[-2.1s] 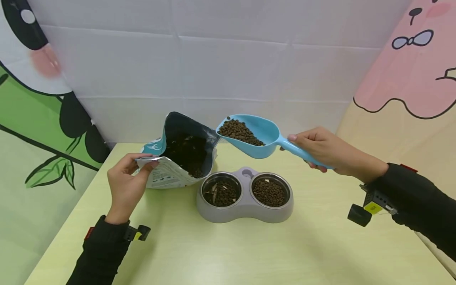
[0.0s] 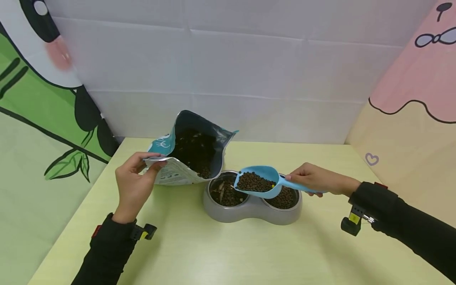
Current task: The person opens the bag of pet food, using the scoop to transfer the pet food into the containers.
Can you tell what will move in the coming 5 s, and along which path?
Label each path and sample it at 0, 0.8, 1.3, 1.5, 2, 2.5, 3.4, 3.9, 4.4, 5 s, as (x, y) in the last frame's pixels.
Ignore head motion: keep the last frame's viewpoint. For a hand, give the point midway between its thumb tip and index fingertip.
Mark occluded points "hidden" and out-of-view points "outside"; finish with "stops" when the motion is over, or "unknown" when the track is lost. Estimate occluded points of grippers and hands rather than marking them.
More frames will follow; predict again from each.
blue plastic scoop: (265, 181) (264, 183) (264, 181) (264, 178) (261, 175) (257, 176) (253, 174) (262, 173) stops
right hand: (282, 184) (279, 181) (279, 177) (280, 176) (275, 173) (270, 173) (267, 170) (274, 170) stops

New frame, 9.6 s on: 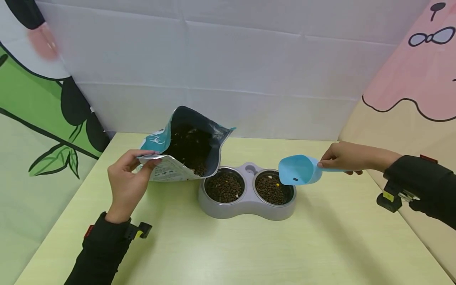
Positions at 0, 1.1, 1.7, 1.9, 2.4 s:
teal and white pet food bag: (183, 148) (184, 147) (183, 143) (181, 139) hidden
blue plastic scoop: (304, 169) (303, 164) (317, 163) (319, 161) hidden
left hand: (150, 157) (152, 155) (147, 146) (144, 139) unknown
right hand: (313, 170) (316, 167) (328, 170) (329, 171) unknown

